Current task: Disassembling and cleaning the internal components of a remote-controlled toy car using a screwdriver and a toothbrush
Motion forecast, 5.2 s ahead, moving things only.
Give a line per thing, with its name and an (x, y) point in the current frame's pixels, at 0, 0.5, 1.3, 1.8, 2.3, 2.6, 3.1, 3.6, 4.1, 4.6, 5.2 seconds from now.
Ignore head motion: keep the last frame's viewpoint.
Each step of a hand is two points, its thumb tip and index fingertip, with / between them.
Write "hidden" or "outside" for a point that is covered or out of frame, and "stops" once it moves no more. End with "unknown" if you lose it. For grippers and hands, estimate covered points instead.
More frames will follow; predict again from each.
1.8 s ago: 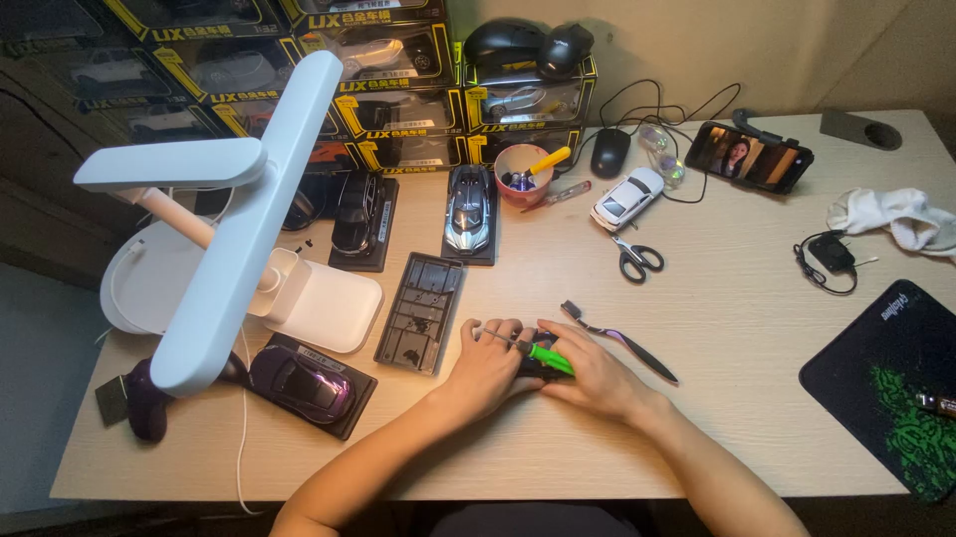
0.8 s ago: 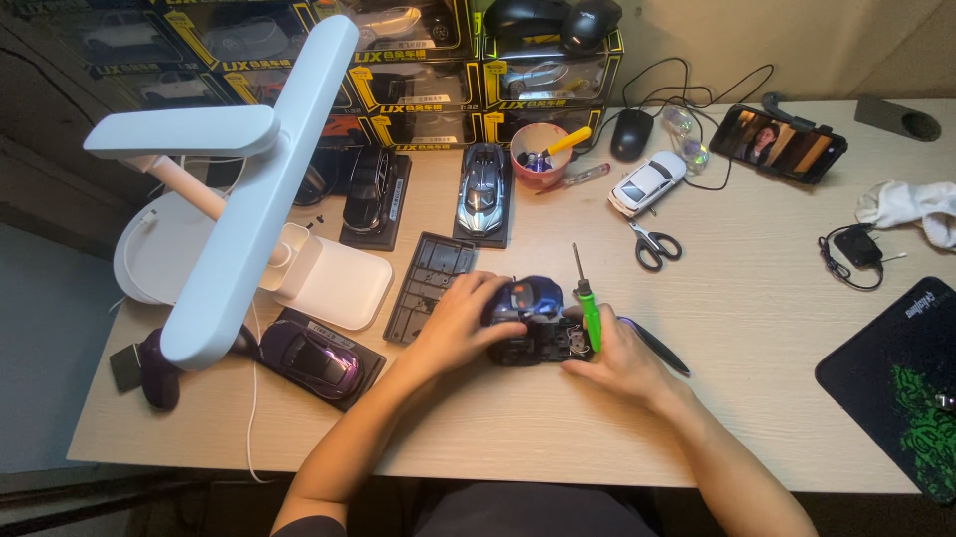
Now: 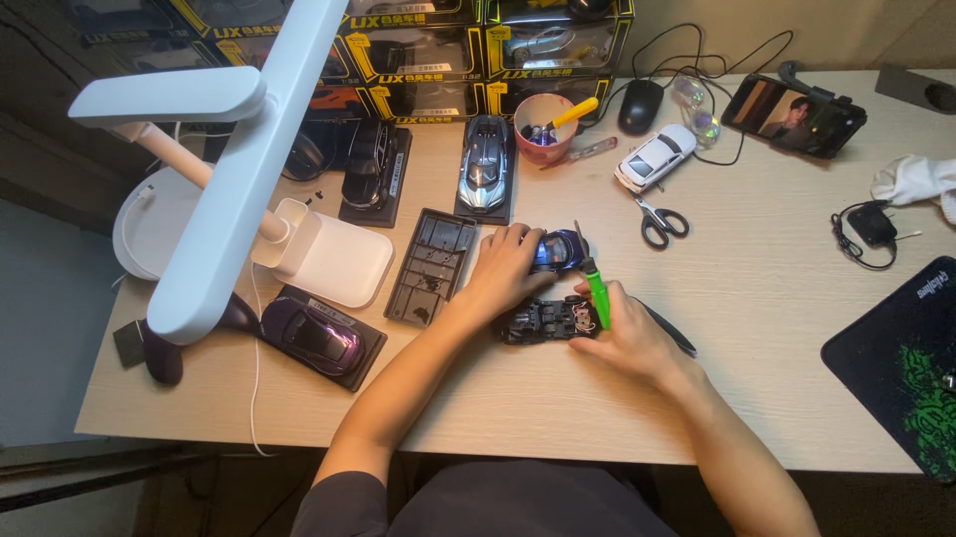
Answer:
black plastic car interior insert: (542, 318) (545, 314) (542, 312) (481, 256) (434, 229) (424, 202) (433, 171) (436, 178) (424, 187) stops
green-handled screwdriver: (593, 277) (579, 286) (569, 291) (571, 294) (568, 294) (569, 295) (569, 296) (571, 295) (648, 251) (645, 270) (622, 253)
left hand: (551, 279)/(541, 233) (539, 350)/(529, 299) (544, 344)/(523, 305) (498, 289)/(468, 260) (441, 246)/(408, 223) (433, 224)/(405, 201) (436, 188)/(416, 176) (438, 191)/(419, 182) (541, 349)/(531, 303) (552, 348)/(555, 297) (537, 343)/(549, 297)
right hand: (572, 344)/(587, 293) (570, 344)/(586, 304) (562, 348)/(579, 306) (564, 344)/(577, 307) (561, 348)/(576, 308) (563, 349)/(576, 306) (565, 351)/(576, 307) (563, 350)/(579, 311) (647, 275)/(638, 268) (660, 284)/(669, 285) (637, 280)/(646, 261)

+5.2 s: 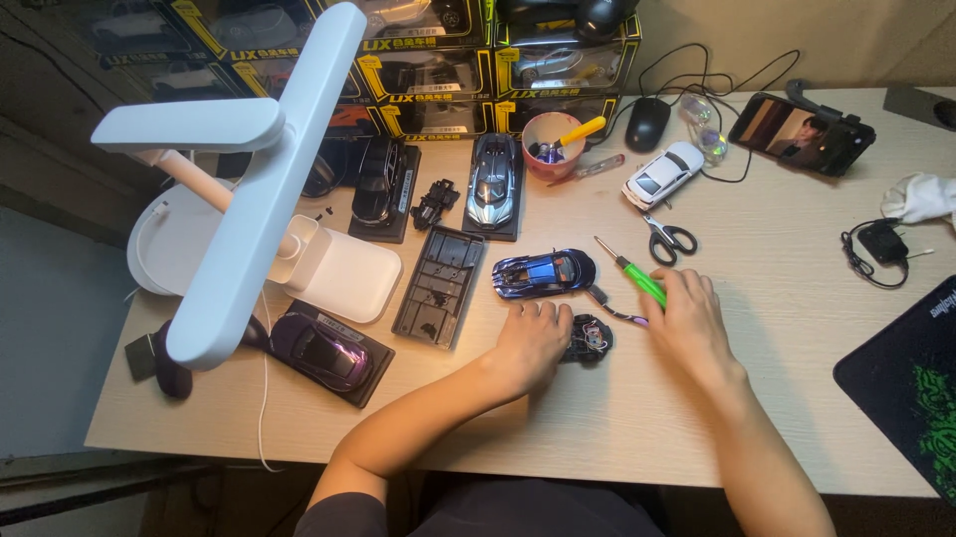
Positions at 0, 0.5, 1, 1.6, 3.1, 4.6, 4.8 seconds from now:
black toy car chassis with wiring: (572, 337) (571, 335) (546, 334) (541, 319) stops
purple and black toothbrush: (641, 321) (641, 321) (636, 328) (632, 297) (611, 324) (611, 338) (608, 333)
left hand: (545, 359)/(557, 313) (559, 373)/(551, 327) (560, 351)/(552, 326) (524, 306)/(555, 296) (530, 314)/(548, 299) stops
right hand: (645, 297)/(655, 277) (643, 301)/(668, 268) (635, 337)/(633, 321) (611, 297)/(589, 256) (592, 326)/(571, 317) (598, 342)/(575, 338) (595, 338)/(571, 330)

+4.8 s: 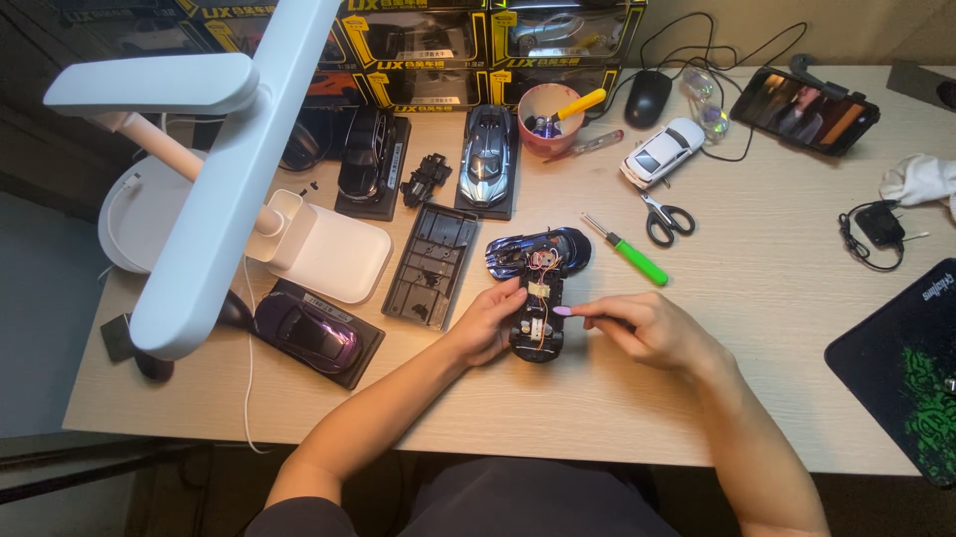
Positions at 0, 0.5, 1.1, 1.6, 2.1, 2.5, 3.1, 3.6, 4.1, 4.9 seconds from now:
black toy car chassis with wiring: (539, 304) (540, 306) (539, 305) (541, 309) (541, 309) (542, 309) (543, 312) (546, 315) (549, 326) (550, 340)
purple and black toothbrush: (612, 316) (616, 304) (611, 308) (612, 316) (614, 316) (617, 305) (615, 320) (631, 291) (622, 289) (638, 288)
left hand: (525, 295)/(541, 282) (531, 296)/(553, 282) (528, 298)/(547, 280) (534, 301)/(554, 283) (531, 302)/(551, 284) (534, 303)/(555, 283) (533, 304)/(555, 287) (539, 308)/(560, 291) (543, 318)/(567, 300) (555, 326)/(574, 318)
right hand: (597, 321)/(573, 313) (598, 308)/(578, 300) (599, 312)/(582, 300) (603, 324)/(585, 317) (601, 321)/(588, 318) (605, 309)/(586, 303) (605, 327)/(589, 326) (622, 298)/(606, 274) (616, 294)/(597, 271) (626, 288)/(600, 277)

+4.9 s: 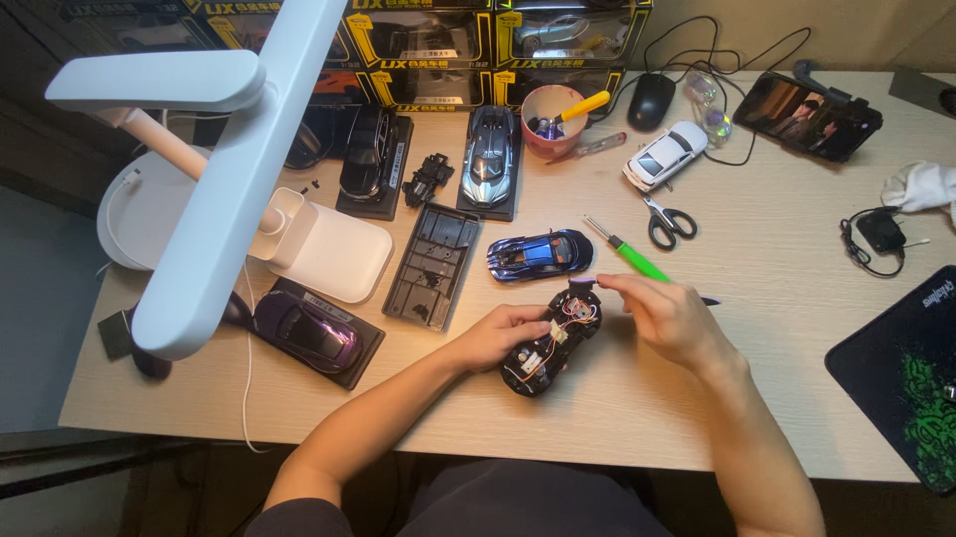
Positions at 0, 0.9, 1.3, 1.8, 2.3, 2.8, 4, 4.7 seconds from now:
black toy car chassis with wiring: (551, 342) (549, 332) (541, 317) (540, 311) (545, 320) (541, 311) (553, 335) (552, 338)
purple and black toothbrush: (639, 291) (651, 290) (636, 293) (616, 294) (619, 293) (622, 292) (646, 286) (638, 289)
left hand: (556, 328)/(575, 320) (554, 324)/(572, 307) (537, 303)/(552, 287) (535, 298)/(546, 281) (542, 310)/(558, 295) (539, 300)/(554, 280) (551, 320)/(569, 306) (554, 324)/(571, 311)
right hand: (628, 291)/(602, 279) (629, 290)/(607, 281) (622, 291)/(609, 279) (602, 296)/(590, 277) (605, 295)/(594, 278) (608, 293)/(595, 276) (627, 280)/(606, 272) (613, 287)/(594, 283)

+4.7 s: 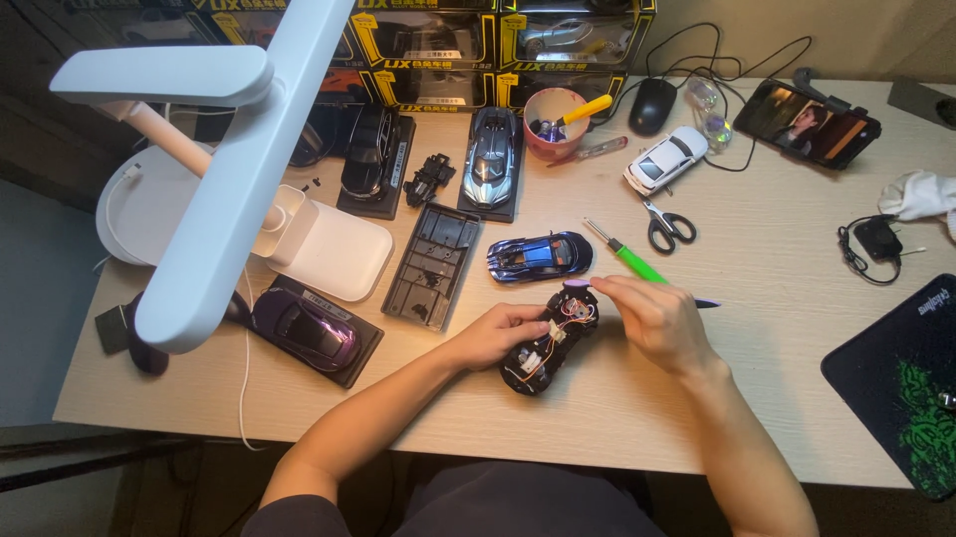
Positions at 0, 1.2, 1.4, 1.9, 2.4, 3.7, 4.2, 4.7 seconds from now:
black toy car chassis with wiring: (550, 340) (549, 342) (546, 329) (545, 300) (535, 302) (508, 284) (506, 284) (499, 278)
purple and black toothbrush: (636, 292) (639, 292) (663, 286) (638, 279) (629, 284) (592, 308) (592, 308) (598, 303)
left hand: (552, 326)/(570, 313) (549, 328)/(566, 315) (544, 316)/(560, 300) (522, 297)/(550, 266) (534, 328)/(545, 273) (536, 307)/(499, 270) (536, 306)/(501, 267) (527, 300)/(490, 262)
right hand: (612, 290)/(592, 286) (613, 292)/(593, 288) (637, 279)/(619, 272) (634, 286)/(631, 258) (622, 294)/(617, 264) (596, 316)/(583, 313) (596, 315)/(582, 312) (608, 309)/(594, 308)

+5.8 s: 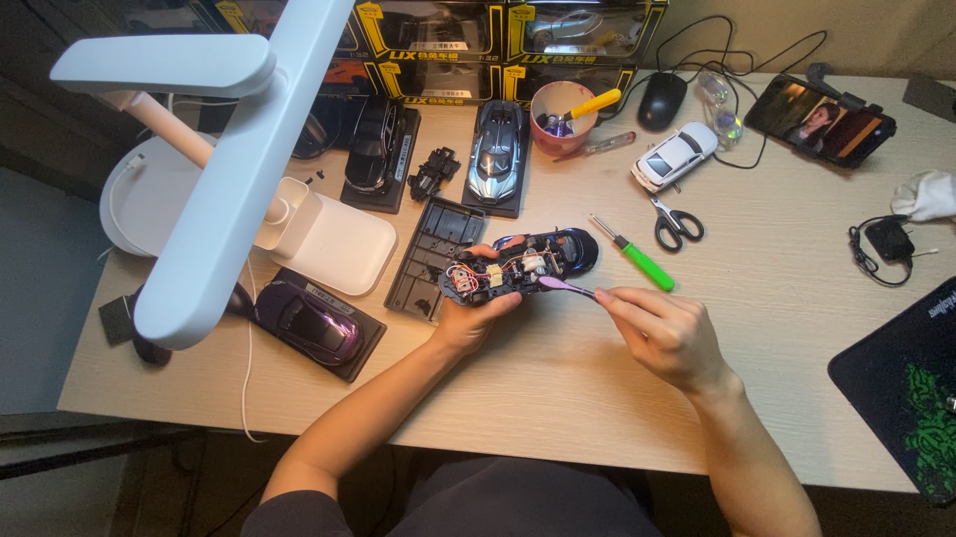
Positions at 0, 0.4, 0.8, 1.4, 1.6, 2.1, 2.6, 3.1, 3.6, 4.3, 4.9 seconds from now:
black toy car chassis with wiring: (500, 273) (501, 274) (504, 280) (506, 285) (514, 295) (513, 293) (502, 274) (499, 276) (498, 277) (499, 278) (505, 285)
purple and black toothbrush: (606, 300) (605, 299) (604, 303) (624, 287) (611, 296) (609, 297) (627, 292) (623, 290) (618, 301) (622, 296) (632, 287)
left hand: (534, 295)/(501, 249) (530, 296)/(496, 256) (533, 301)/(500, 261) (529, 305)/(497, 272) (534, 316)/(507, 285) (535, 315)/(507, 281) (504, 295)/(498, 234) (499, 296)/(501, 235) (498, 296)/(501, 236) (497, 298)/(501, 239) (503, 297)/(509, 246)
right hand: (616, 303)/(602, 304) (615, 306)/(600, 307) (615, 307)/(599, 308) (631, 296)/(617, 294) (620, 301)/(604, 303) (621, 302)/(607, 305) (633, 300)/(620, 293) (631, 296)/(618, 295) (625, 309)/(613, 309) (627, 303)/(616, 303) (635, 297)/(624, 292)

